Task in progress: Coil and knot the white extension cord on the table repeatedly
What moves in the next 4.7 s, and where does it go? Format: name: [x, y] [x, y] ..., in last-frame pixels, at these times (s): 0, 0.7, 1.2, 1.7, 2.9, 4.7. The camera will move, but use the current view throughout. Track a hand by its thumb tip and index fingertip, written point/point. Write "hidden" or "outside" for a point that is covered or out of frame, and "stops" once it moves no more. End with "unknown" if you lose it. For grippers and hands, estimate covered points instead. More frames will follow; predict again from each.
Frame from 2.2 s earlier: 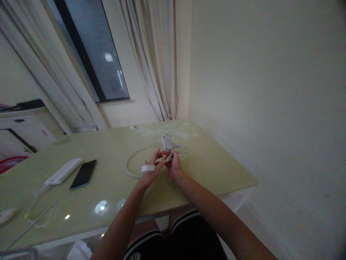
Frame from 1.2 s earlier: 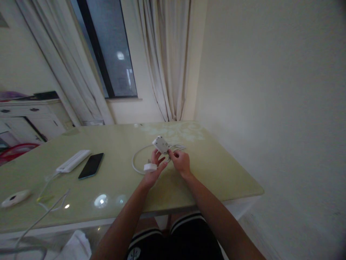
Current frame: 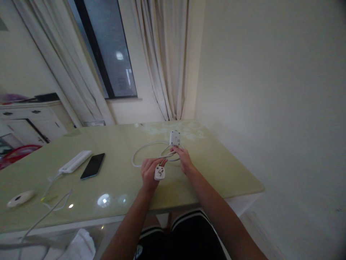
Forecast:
white extension cord with small socket block and plug: [168, 154] [176, 181] [171, 182] [170, 143] [168, 144] [161, 159]
left hand: [166, 164]/[164, 160] [124, 183]/[130, 191] [97, 187]/[86, 207] [118, 121]/[115, 131] [169, 153]/[169, 150] [174, 160]/[174, 152]
right hand: [173, 147]/[171, 151] [212, 127]/[211, 131] unknown

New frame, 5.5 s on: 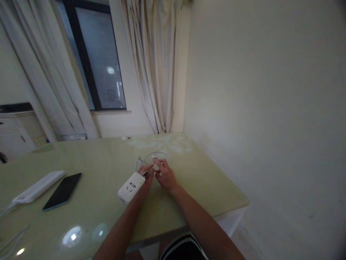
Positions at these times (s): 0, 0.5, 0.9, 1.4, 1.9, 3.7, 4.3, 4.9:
white extension cord with small socket block and plug: [144, 170] [144, 169] [144, 168] [146, 168] [147, 167] [150, 202] [164, 186] [166, 163]
right hand: [158, 173]/[152, 160] [158, 170]/[155, 166] [157, 169]/[158, 170] [152, 171]/[153, 167] [155, 169]/[156, 172] [162, 201]/[176, 215] [177, 192]/[186, 196] [179, 160]/[183, 161]

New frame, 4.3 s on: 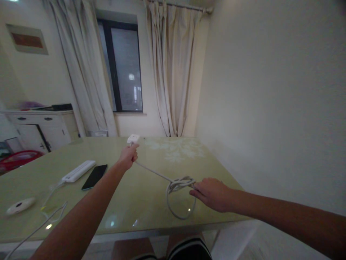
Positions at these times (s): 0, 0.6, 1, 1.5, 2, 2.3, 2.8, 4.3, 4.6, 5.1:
white extension cord with small socket block and plug: [177, 185] [180, 164] [169, 165] [168, 168] [166, 166] [165, 166] [171, 167] [168, 168] stops
left hand: [140, 144]/[133, 148] [140, 138]/[131, 142] [153, 174]/[155, 175] [151, 177]/[152, 176] [149, 175]/[151, 173] [158, 174]/[158, 173] [172, 177]/[169, 168] [160, 174]/[161, 170] [154, 176]/[160, 169] [153, 173]/[155, 170]
right hand: [190, 192]/[198, 197] [192, 163]/[196, 164] [178, 168]/[177, 166] [176, 171]/[172, 168] [169, 170]/[171, 163] [167, 174]/[166, 165] [173, 168]/[177, 158] [189, 162]/[188, 162] [188, 162]/[188, 160] [167, 178]/[167, 172]

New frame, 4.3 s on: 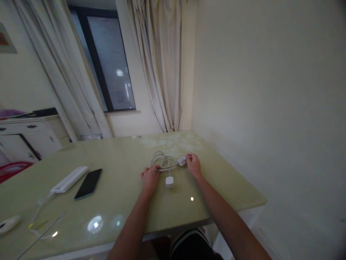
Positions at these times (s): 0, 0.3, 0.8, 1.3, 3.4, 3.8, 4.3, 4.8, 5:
white extension cord with small socket block and plug: [167, 165] [166, 165] [164, 164] [138, 162] [167, 166] [167, 169] [166, 172] [160, 171] [160, 169]
left hand: [158, 172]/[160, 168] [153, 174]/[158, 166] [151, 171]/[153, 168] [149, 168]/[152, 166] [149, 165]/[150, 163] [160, 166]/[158, 164] [161, 171]/[162, 162] [152, 169]/[151, 167] [139, 164]/[139, 167]
right hand: [187, 155]/[186, 156] [186, 156]/[186, 154] [166, 175]/[166, 168] [143, 165]/[141, 163] unknown

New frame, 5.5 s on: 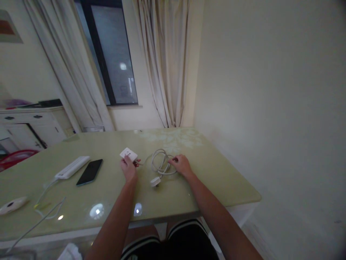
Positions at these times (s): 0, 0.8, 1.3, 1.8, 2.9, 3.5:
white extension cord with small socket block and plug: [157, 163] [169, 158] [165, 160] [163, 160] [156, 155] [152, 152]
left hand: [126, 155]/[128, 157] [149, 167]/[154, 162] [163, 151]/[166, 146] [162, 151]/[163, 148] [149, 145]/[148, 142] [144, 145]/[140, 146]
right hand: [168, 160]/[171, 161] [181, 151]/[180, 151] [172, 153]/[170, 153] [170, 154]/[169, 153] [167, 157]/[168, 159] [180, 150]/[176, 153]

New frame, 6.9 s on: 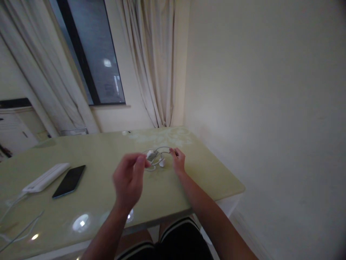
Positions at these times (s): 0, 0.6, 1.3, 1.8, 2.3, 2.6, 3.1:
white extension cord with small socket block and plug: [156, 157] [156, 159] [154, 163] [155, 164] [143, 165] [148, 164] [154, 164]
left hand: [143, 155]/[145, 152] [151, 162]/[150, 156] [149, 161]/[153, 156] [151, 165]/[152, 159] [134, 158]/[137, 158] [128, 158]/[137, 160] [141, 165]/[139, 165]
right hand: [170, 148]/[172, 156] [169, 151]/[174, 161] [174, 148]/[172, 154] [174, 148]/[173, 150] [146, 172]/[146, 160] [159, 156]/[158, 155] [188, 148]/[185, 151]

